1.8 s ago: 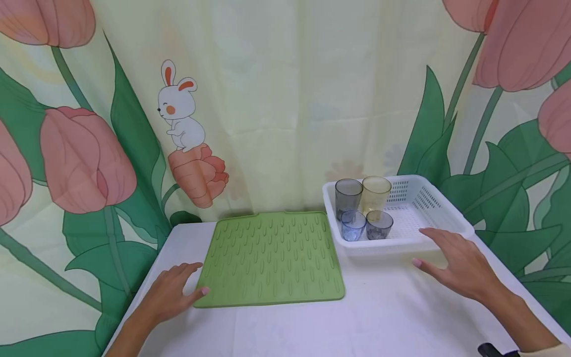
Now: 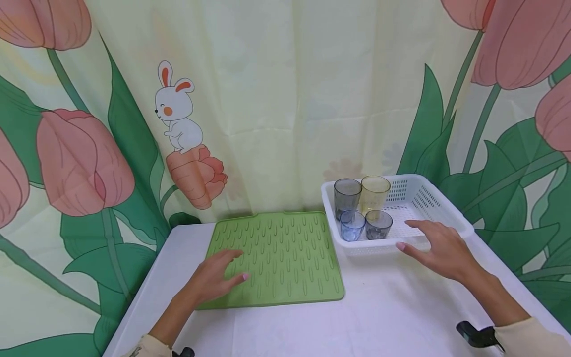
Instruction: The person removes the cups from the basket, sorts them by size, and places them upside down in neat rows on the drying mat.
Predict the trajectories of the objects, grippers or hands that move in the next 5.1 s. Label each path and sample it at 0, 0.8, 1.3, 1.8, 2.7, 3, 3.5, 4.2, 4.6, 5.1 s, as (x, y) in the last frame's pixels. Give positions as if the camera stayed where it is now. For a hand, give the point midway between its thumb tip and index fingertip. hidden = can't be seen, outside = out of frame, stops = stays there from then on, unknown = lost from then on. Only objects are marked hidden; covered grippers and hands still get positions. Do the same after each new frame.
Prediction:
left hand: (248, 265) (268, 260) (280, 257) (292, 252) (308, 245) (314, 243) (321, 240) (325, 241) stops
right hand: (408, 236) (399, 229) (395, 224) (391, 220) (388, 220) (387, 220) (382, 220) (381, 220) (380, 220) (383, 224)

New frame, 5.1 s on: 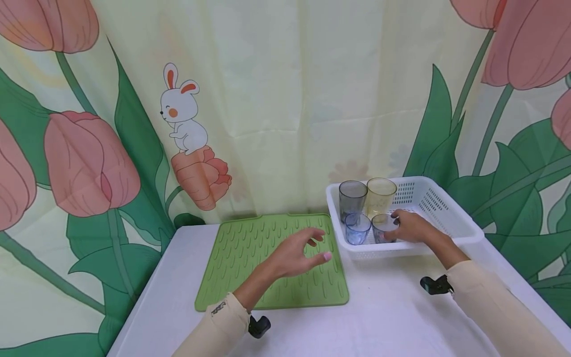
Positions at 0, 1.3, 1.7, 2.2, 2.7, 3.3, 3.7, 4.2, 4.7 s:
small gray translucent cup: (384, 229) (377, 216) (364, 224) (350, 237) (337, 249) (334, 255) (330, 258) (325, 255) (320, 251)
right hand: (390, 228) (382, 214) (371, 221) (354, 235) (343, 246) (340, 252) (337, 255) (331, 257) (323, 267)

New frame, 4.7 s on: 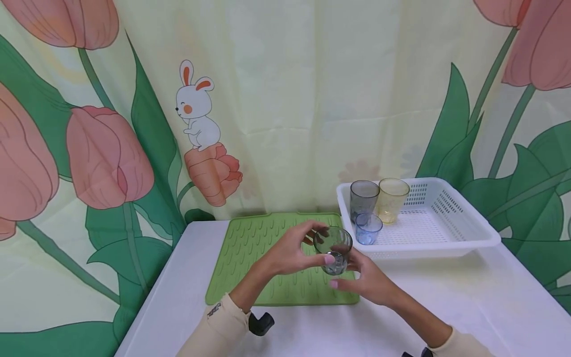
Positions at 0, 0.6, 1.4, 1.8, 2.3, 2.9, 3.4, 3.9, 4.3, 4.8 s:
left hand: (334, 245) (335, 246) (333, 253) (330, 254) (327, 252) (326, 254) (324, 255) (320, 256) (313, 257) (294, 263)
right hand: (334, 265) (334, 265) (336, 267) (339, 266) (343, 263) (345, 261) (347, 258) (344, 256) (342, 253) (339, 252)

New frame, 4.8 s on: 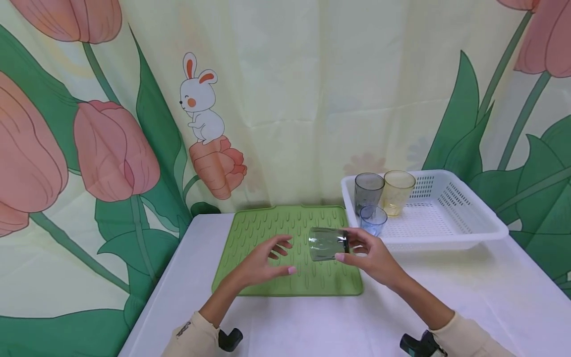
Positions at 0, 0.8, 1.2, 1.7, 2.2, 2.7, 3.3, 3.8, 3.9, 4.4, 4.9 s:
small gray translucent cup: (328, 244) (324, 242) (319, 243) (310, 239) (298, 232) (288, 226) (279, 225) (270, 225) (269, 226) (263, 224) (254, 222)
left hand: (298, 255) (258, 272) (242, 280) (235, 285) (231, 285) (226, 288) stops
right hand: (343, 245) (336, 242) (333, 241) (323, 238) (310, 227) (298, 221) (286, 219) (276, 219) (274, 219) (267, 218) (258, 215)

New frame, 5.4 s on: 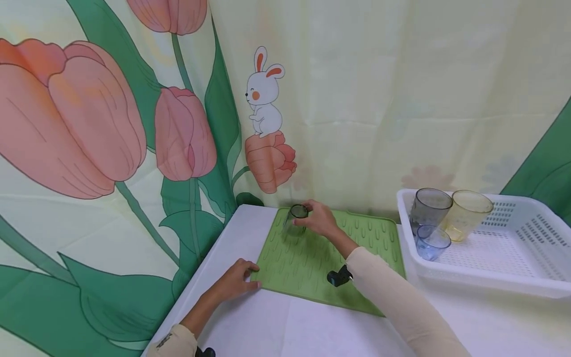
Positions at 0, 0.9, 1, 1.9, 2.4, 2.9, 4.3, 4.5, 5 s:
right hand: (299, 214) (294, 208) (294, 207) (291, 208) (290, 210) (291, 209) (308, 222) (311, 227) (322, 234)

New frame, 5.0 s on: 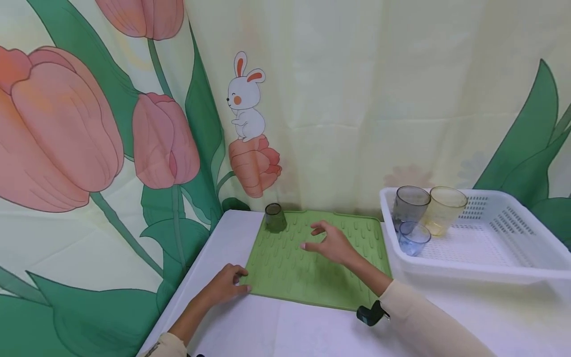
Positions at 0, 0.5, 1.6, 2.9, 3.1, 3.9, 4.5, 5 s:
right hand: (308, 237) (326, 244) (409, 236) (427, 235) (426, 238) (423, 241) (421, 241) (424, 237)

